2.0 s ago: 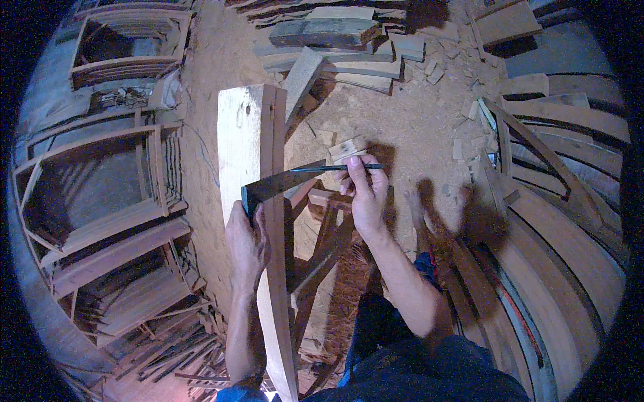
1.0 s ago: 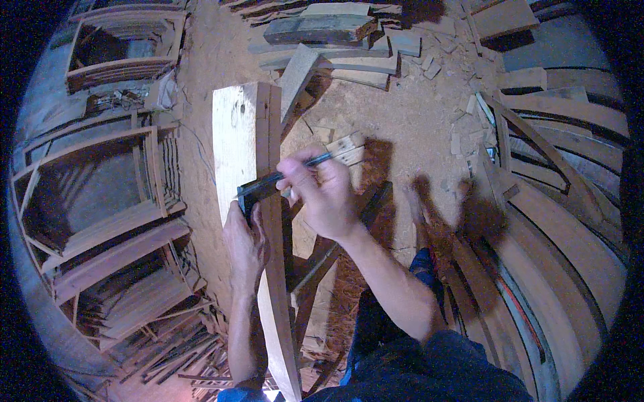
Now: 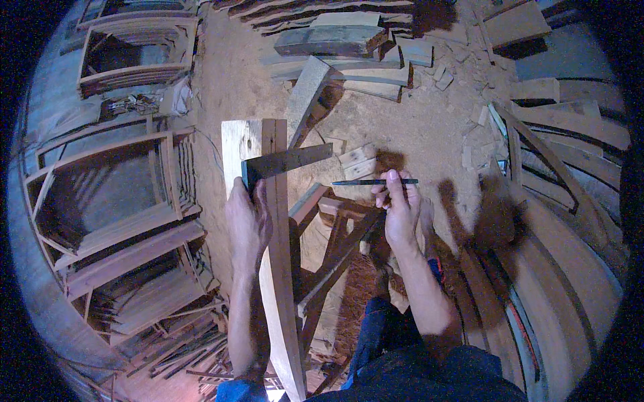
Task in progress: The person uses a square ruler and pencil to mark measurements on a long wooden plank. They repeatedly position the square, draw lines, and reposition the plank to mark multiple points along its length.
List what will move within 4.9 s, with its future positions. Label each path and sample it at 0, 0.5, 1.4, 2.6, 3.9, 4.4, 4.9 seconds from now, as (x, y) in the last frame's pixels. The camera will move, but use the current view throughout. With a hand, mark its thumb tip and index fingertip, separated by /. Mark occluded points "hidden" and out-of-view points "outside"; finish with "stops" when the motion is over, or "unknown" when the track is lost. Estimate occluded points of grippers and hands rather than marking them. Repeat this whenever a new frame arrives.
metal try square with dark handle: (272, 165) (271, 166) (269, 165) (269, 152) (270, 153) (273, 150) (413, 280)
dark pencil: (374, 182) (364, 171) (299, 144) (361, 152) (331, 134) (363, 146) (389, 192)
left hand: (257, 181)/(251, 188) (257, 183)/(250, 191) (258, 182)/(252, 189) (257, 167)/(249, 178) (259, 170)/(251, 179) (263, 167)/(256, 174) (392, 312)/(392, 304)
right hand: (394, 171)/(383, 178) (384, 157)/(375, 169) (312, 129)/(305, 138) (382, 141)/(369, 150) (333, 125)/(333, 132) (386, 143)/(379, 144) (478, 250)/(477, 252)

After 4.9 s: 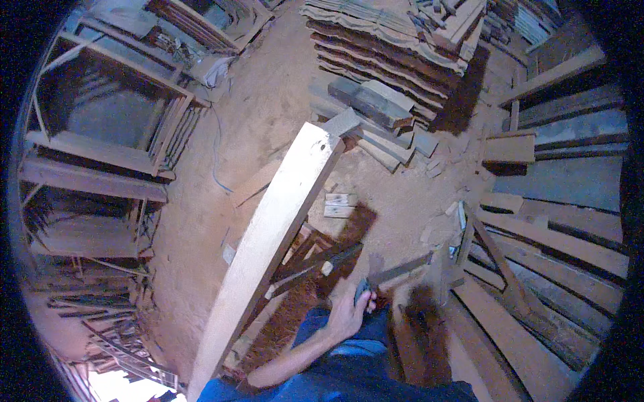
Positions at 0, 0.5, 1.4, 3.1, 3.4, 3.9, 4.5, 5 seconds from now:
metal try square with dark handle: (387, 274) (316, 259) (318, 228) (296, 196) stops
dark pencil: (381, 221) (382, 254) hidden hidden hidden hidden hidden (310, 181)
left hand: (368, 294)/(367, 290) (352, 311)/(336, 298) (336, 287)/(320, 259) (312, 236)/(292, 198) (312, 233)/(292, 196) unknown
right hand: (416, 300)/(414, 302) (372, 258)/(369, 256) (348, 260)/(351, 266) (310, 221)/(309, 225) (308, 217)/(308, 222) (310, 217)/(308, 224) (349, 213)/(342, 214) (306, 181)/(309, 180)

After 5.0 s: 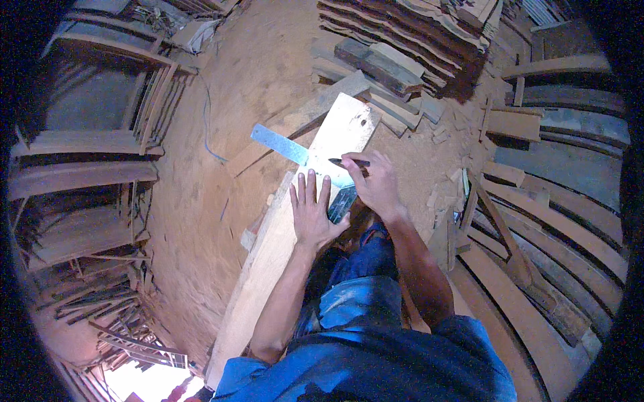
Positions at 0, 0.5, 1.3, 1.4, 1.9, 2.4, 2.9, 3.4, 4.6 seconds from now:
metal try square with dark handle: (323, 169) (324, 168) (344, 129) (344, 128) (341, 132) (342, 132) (347, 127) hidden (333, 174)
dark pencil: (349, 162) (392, 174) hidden hidden hidden hidden (406, 120) (381, 113) (368, 206)
right hand: (345, 162)/(346, 159) (380, 175)/(380, 171) (355, 167)/(353, 158) (355, 168)/(352, 160) (351, 172)/(349, 169) (356, 168)/(351, 165) (401, 114)/(394, 119) (372, 112)/(375, 107) (349, 208)/(349, 205)

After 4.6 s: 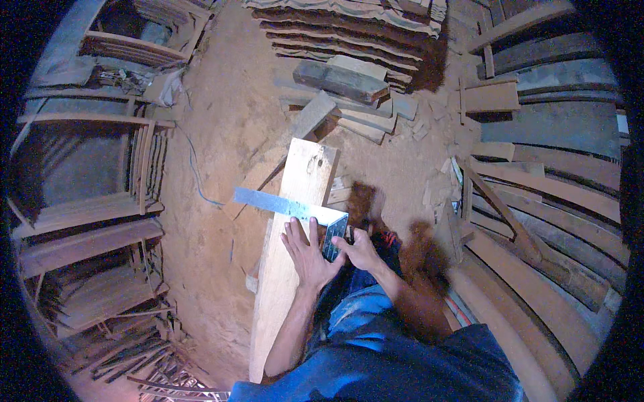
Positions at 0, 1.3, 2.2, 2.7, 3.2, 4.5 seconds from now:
metal try square with dark handle: (309, 212) (308, 180) (309, 178) (310, 177) (310, 234) hidden
dark pencil: (350, 233) hidden (337, 163) (375, 170) (470, 249) (357, 271)
left hand: (342, 247)/(312, 217) (337, 217)/(309, 185) unknown
right hand: (333, 240)/(332, 237) (329, 203)/(327, 196) (344, 159)/(341, 159) (368, 165)/(377, 161) (462, 246)/(466, 250) (355, 275)/(355, 271)

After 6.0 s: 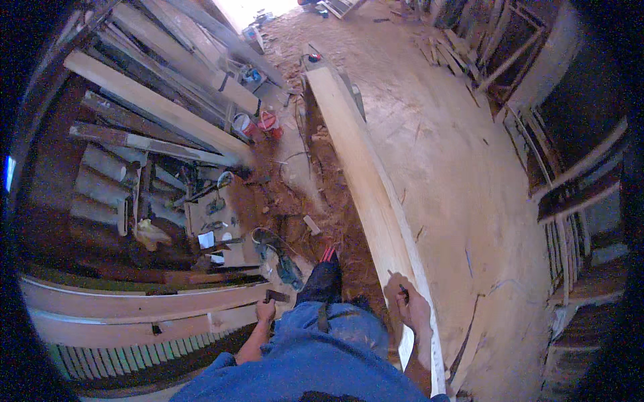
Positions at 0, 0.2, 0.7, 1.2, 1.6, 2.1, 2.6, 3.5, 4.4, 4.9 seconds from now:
metal try square with dark handle: (275, 295) (269, 258) (268, 138) (317, 141) (322, 129) (336, 125) (349, 131) (342, 120) (347, 126) (347, 126)
dark pencil: (402, 290) (404, 266) (373, 205) (365, 209) (359, 201) (379, 152) (365, 129) (357, 115) (342, 101) (343, 102)
left hand: (275, 299)/(268, 303) (267, 263)/(263, 265) (257, 155)/(262, 158) (294, 151)/(298, 157) (301, 134)/(302, 140) (319, 133)/(321, 139) (333, 139)/(335, 146) (328, 126)/(333, 133) (335, 133)/(334, 138) (334, 133)/(337, 138)
right hand: (398, 296)/(405, 285) (398, 269)/(404, 264) (365, 204)/(373, 208) (356, 208)/(366, 214) (353, 199)/(360, 205) (375, 144)/(377, 154) (365, 124)/(368, 128) (358, 111)/(360, 116) (343, 96)/(346, 101) (343, 96)/(346, 101)

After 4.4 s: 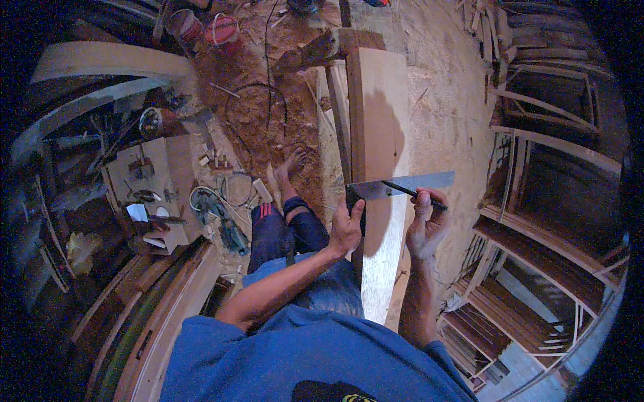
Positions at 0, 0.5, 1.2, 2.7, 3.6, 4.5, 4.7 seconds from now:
metal try square with dark handle: (382, 188) (383, 187) (383, 188) (416, 182) (387, 170) (383, 88) (383, 88)
dark pencil: (414, 194) (413, 195) (401, 186) (370, 185) (438, 176) (442, 147) (440, 137)
left hand: (363, 200)/(351, 185) (361, 198)/(357, 189) (363, 197)/(355, 187) (361, 198)/(357, 193) (361, 178)/(351, 173) (356, 90)/(352, 94) (355, 93)/(347, 98)
right hand: (422, 193)/(417, 190) (421, 193)/(417, 193) (406, 183)/(405, 183) (381, 178)/(382, 183) (453, 172)/(448, 178) (461, 143)/(455, 152) (459, 133)/(451, 141)

